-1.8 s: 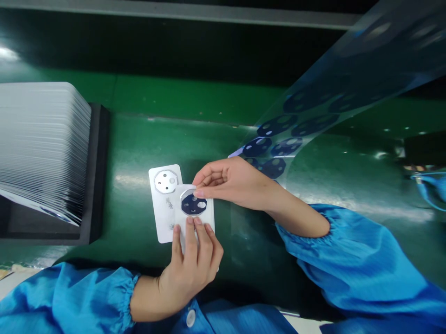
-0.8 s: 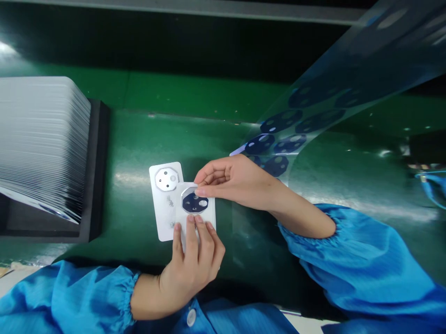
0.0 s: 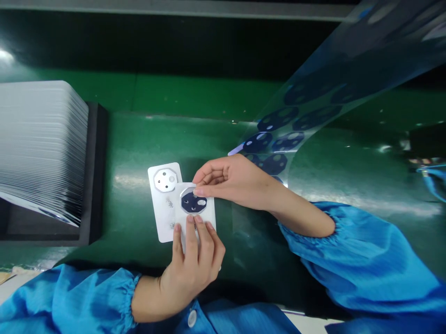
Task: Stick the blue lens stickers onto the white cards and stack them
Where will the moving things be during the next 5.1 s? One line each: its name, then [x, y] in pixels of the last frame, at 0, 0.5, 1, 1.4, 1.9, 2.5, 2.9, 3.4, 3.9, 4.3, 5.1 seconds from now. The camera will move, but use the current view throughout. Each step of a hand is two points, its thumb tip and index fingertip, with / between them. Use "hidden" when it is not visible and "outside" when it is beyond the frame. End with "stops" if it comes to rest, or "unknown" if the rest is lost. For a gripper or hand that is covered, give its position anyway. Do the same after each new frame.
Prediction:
white phone-back card: [195, 227] [195, 227] [195, 227] [195, 227] [195, 227] [195, 227] [194, 230] [175, 242] [186, 230] [168, 250] [28, 221]
round blue lens sticker: [194, 202] [194, 203] [193, 201] [193, 201] [192, 201] [191, 198] [190, 199] [171, 218] [186, 215] [166, 226] [46, 228]
round blue lens sticker: hidden hidden hidden hidden hidden hidden hidden hidden hidden [287, 203] [295, 225]
clear film strip of blue stickers: [328, 83] [328, 83] [328, 83] [328, 83] [328, 83] [328, 83] [328, 83] [328, 83] [328, 83] [328, 83] outside
left hand: [204, 237]/[208, 225] [205, 239]/[209, 226] [206, 241]/[209, 226] [206, 239]/[209, 226] [205, 241]/[209, 226] [203, 238]/[209, 222] [206, 239]/[206, 219] [209, 242]/[192, 223] [196, 251]/[184, 219] [170, 267]/[144, 236] [38, 243]/[42, 227]
right hand: [193, 194]/[195, 187] [194, 194]/[195, 186] [192, 194]/[193, 187] [192, 194]/[194, 189] [198, 185]/[195, 178] [195, 179]/[189, 185] [310, 165]/[293, 156] [265, 191]/[256, 174] [272, 200]/[258, 188] [310, 215]/[281, 199] [333, 239]/[288, 218]

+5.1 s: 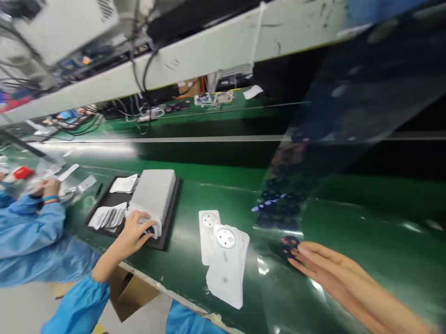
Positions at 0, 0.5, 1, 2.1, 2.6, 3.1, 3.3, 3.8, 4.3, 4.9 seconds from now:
round blue lens sticker: [291, 247] [228, 235] [231, 239] [232, 238] [232, 238] [233, 240] stops
clear film strip of blue stickers: [310, 148] [324, 141] stops
left hand: [151, 232]/[155, 225] [227, 272]/[231, 264] [230, 273]/[227, 269] [230, 278]/[227, 273] [226, 262]/[231, 260] [227, 260]/[235, 249] [227, 261]/[233, 253] [237, 271]/[229, 243] [229, 275]/[218, 249] [230, 276]/[217, 248]
right hand: [302, 248]/[292, 248] [234, 232]/[237, 217] [236, 235]/[241, 229] [236, 234]/[241, 231] [237, 235]/[240, 230] [235, 232]/[250, 237] [245, 227]/[252, 233] [272, 222]/[260, 208] [275, 236]/[266, 221] [274, 236]/[266, 225]

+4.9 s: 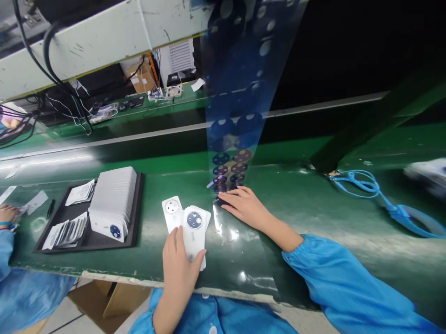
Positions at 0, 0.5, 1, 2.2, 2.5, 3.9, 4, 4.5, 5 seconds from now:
white phone-back card: [193, 238] [192, 240] [120, 239] [110, 228] stops
round blue lens sticker: [194, 220] [196, 221] [134, 230] [119, 231] stops
clear film strip of blue stickers: [237, 121] [237, 121] [237, 121] [239, 124] [233, 122] [237, 157] stops
left hand: [195, 248]/[181, 228] [193, 249]/[182, 229] [116, 240]/[118, 241] [221, 213]/[223, 204] [222, 209]/[221, 211] [205, 256]/[201, 238] [205, 257]/[201, 239] [202, 257]/[202, 239] [202, 254]/[203, 238]
right hand: [223, 204]/[218, 197] [224, 206]/[219, 199] [225, 207]/[219, 200] [227, 210]/[222, 200] [230, 207]/[223, 207] [198, 214]/[204, 212] stops

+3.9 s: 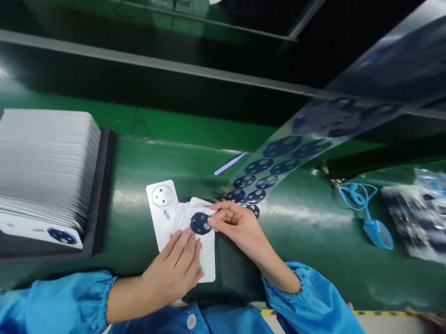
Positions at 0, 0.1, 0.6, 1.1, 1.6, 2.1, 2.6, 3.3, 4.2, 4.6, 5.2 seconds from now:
white phone-back card: [201, 245] [201, 245] [201, 245] [201, 245] [201, 245] [201, 245] [201, 245] [192, 245] [33, 241] [43, 237] [43, 237]
round blue lens sticker: [201, 223] [201, 223] [202, 221] [204, 220] [204, 220] [204, 222] [205, 220] [197, 220] [55, 241] stops
round blue lens sticker: hidden hidden hidden hidden hidden hidden hidden hidden [298, 251] [236, 237] [200, 215]
clear film strip of blue stickers: [321, 125] [321, 125] [321, 125] [321, 125] [321, 125] [321, 125] [321, 125] [321, 125] [324, 111] [286, 173] [286, 173]
left hand: [204, 268]/[200, 245] [203, 268]/[200, 245] [197, 266]/[200, 246] [199, 265]/[201, 245] [198, 263]/[200, 244] [199, 265]/[201, 247] [200, 264]/[200, 247] [201, 263]/[193, 241] outside/[21, 240] [171, 273]/[185, 257] [194, 256]/[200, 244]
right hand: [207, 221]/[209, 211] [207, 220]/[211, 212] [207, 219]/[213, 211] [207, 219]/[213, 211] [208, 218]/[212, 212] [207, 214]/[211, 221] [212, 206]/[209, 208] [251, 232]/[244, 220] [323, 243]/[279, 225] [253, 249]/[234, 229] [207, 215]/[213, 215]

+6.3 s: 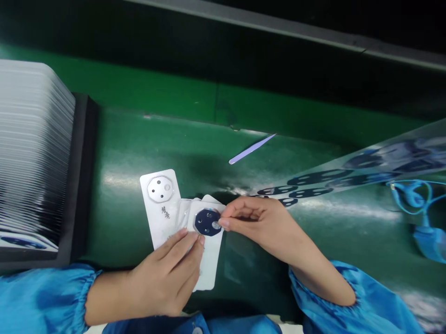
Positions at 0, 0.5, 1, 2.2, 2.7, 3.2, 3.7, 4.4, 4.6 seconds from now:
white phone-back card: [203, 246] [203, 246] [203, 246] [203, 246] [203, 246] [199, 256] [167, 283] outside outside
round blue lens sticker: [208, 222] [210, 221] [210, 220] [208, 220] [210, 222] [207, 226] [183, 244] outside outside
left hand: [192, 270]/[200, 256] [193, 271]/[201, 257] [194, 271]/[200, 257] [193, 266]/[202, 252] [191, 264]/[202, 253] [206, 277]/[201, 257] [143, 303]/[139, 288] outside [36, 305]/[78, 278]
right hand: [218, 221]/[223, 221] [217, 221]/[222, 221] [218, 220]/[222, 221] [219, 214]/[220, 225] [234, 207]/[235, 217] [255, 223]/[249, 200] [240, 217]/[239, 201] [248, 231]/[236, 208] [241, 220]/[236, 199]

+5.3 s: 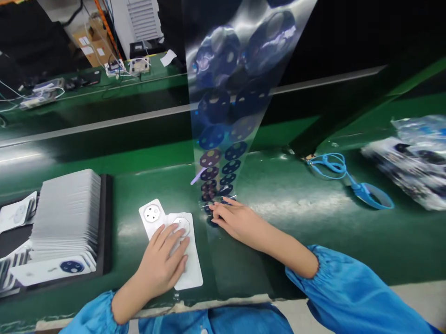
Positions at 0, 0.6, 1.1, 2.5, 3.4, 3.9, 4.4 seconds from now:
white phone-back card: [184, 250] [177, 243] stops
clear film strip of blue stickers: [229, 116] [206, 118] [204, 121] [221, 145] stops
left hand: [181, 256]/[189, 244] [199, 243]/[206, 228] [198, 254]/[203, 243] [186, 261]/[184, 255] [186, 264]/[185, 258] [185, 261]/[185, 255] [185, 260]/[186, 253]
right hand: [214, 219]/[212, 219] [210, 224]/[210, 218] [233, 235]/[223, 216] [180, 228]/[194, 217] stops

